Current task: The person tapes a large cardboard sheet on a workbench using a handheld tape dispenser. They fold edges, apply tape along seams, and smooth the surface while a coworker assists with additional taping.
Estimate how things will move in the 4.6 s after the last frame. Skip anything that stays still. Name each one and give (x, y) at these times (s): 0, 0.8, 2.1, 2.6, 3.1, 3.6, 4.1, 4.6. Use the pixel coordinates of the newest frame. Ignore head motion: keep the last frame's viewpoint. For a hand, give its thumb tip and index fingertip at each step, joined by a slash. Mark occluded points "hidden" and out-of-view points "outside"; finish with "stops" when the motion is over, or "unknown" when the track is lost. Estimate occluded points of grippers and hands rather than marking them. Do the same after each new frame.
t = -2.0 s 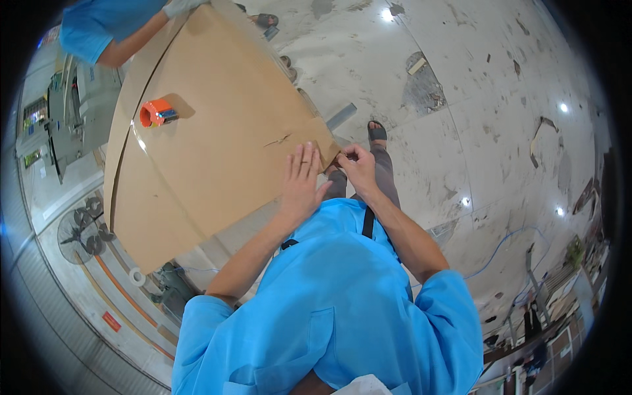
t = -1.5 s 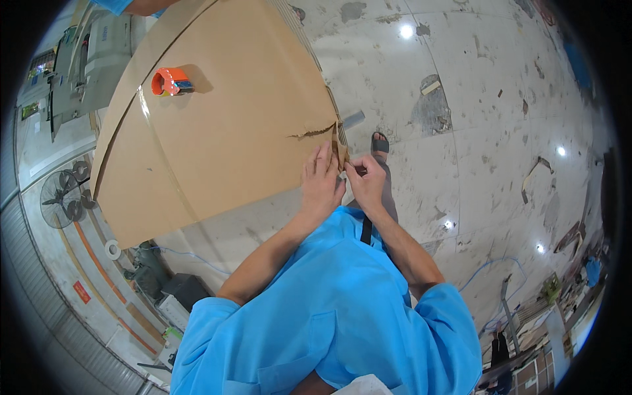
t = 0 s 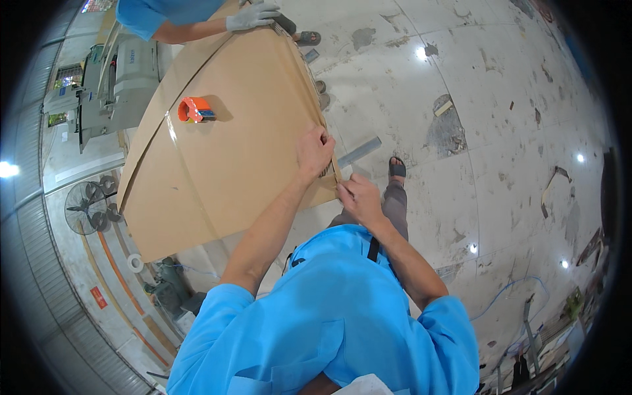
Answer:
large brown cardboard sheet: (229, 146) (230, 144) (230, 136) (232, 134) (218, 135) (213, 143) (214, 161) (219, 152)
left hand: (330, 139)/(323, 142) (348, 159)/(346, 144) (330, 173)/(334, 151) (337, 177)/(339, 153) (338, 174)/(333, 152) (342, 172)/(337, 148) (351, 162)/(344, 139) (354, 158)/(348, 135)
right hand: (343, 187)/(343, 182) (327, 173)/(338, 151) (303, 98)/(292, 106) (294, 88)/(293, 105) (283, 104)/(307, 80) (291, 114)/(311, 76) (298, 106)/(316, 71) (304, 99)/(315, 68)

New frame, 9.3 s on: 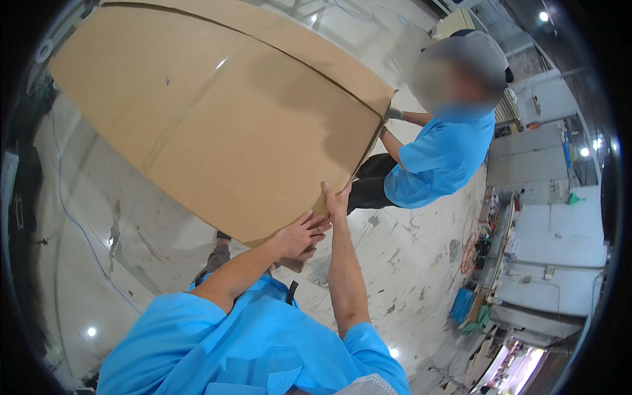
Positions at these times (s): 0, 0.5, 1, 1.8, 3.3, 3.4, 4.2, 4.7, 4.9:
large brown cardboard sheet: (227, 120) (238, 123) (236, 115) (238, 116) (240, 139) (240, 140) (249, 135) (249, 131) (248, 127)
right hand: (324, 184)/(347, 176) (320, 182)/(346, 182) (317, 180)/(346, 180) (317, 179)/(348, 178) (310, 248)/(300, 242) (305, 251)/(293, 245) (290, 244)/(287, 242) stops

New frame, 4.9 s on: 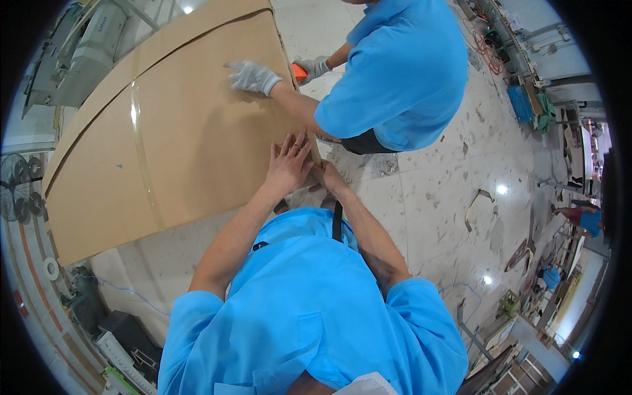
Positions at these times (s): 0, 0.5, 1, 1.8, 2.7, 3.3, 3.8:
large brown cardboard sheet: (184, 126) (195, 123) (189, 124) (178, 142) (174, 138) (182, 133) (185, 134)
left hand: (309, 165)/(307, 142) (299, 162)/(304, 145) (300, 161)/(305, 143) (305, 154)/(317, 140) (303, 171)/(316, 147) (296, 181)/(311, 161) (300, 178)/(315, 161)
right hand: (308, 162)/(306, 164) (297, 159)/(299, 161) (300, 158)/(302, 161) (298, 174)/(325, 158) (307, 174)/(329, 163) (305, 177)/(323, 165) (303, 180)/(323, 165)

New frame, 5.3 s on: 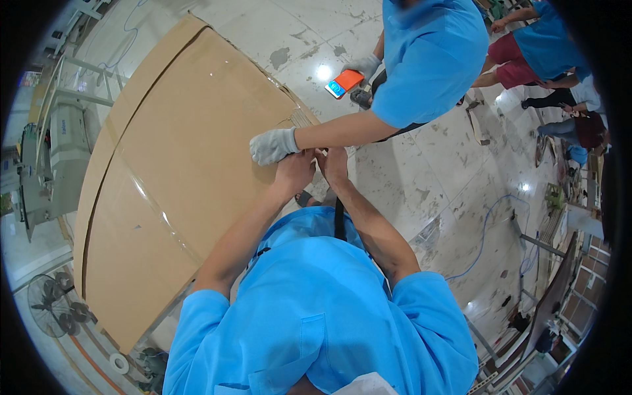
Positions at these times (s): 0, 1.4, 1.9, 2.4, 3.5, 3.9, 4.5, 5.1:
left hand: (313, 159)/(315, 143) (279, 119)/(266, 102) (310, 144)/(297, 121) (299, 143)/(283, 129) (317, 166)/(314, 139) (308, 169)/(307, 140) (268, 212)/(242, 193) (270, 207)/(242, 189)
right hand: (315, 153)/(320, 141) (321, 152)/(325, 131) (339, 96)/(336, 95) (336, 150)/(332, 133) (315, 144)/(305, 149) (295, 137)/(292, 136) (308, 135)/(312, 129) (343, 141)/(340, 143)

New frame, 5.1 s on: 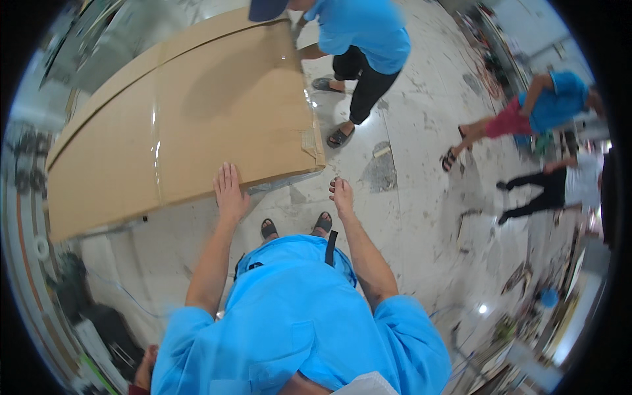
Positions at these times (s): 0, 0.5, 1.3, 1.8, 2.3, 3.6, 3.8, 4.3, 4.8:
left hand: (244, 195)/(232, 166) (234, 197)/(224, 164) (243, 196)/(231, 164) (250, 183)/(235, 156) (243, 122)/(232, 106) unknown
right hand: (337, 178)/(333, 178) (324, 193)/(335, 182) (369, 211)/(367, 207) (343, 184)/(352, 174) (315, 120)/(311, 125) (278, 35)/(288, 31) (290, 34)/(291, 38) (266, 66)/(277, 46) (175, 152)/(176, 130)

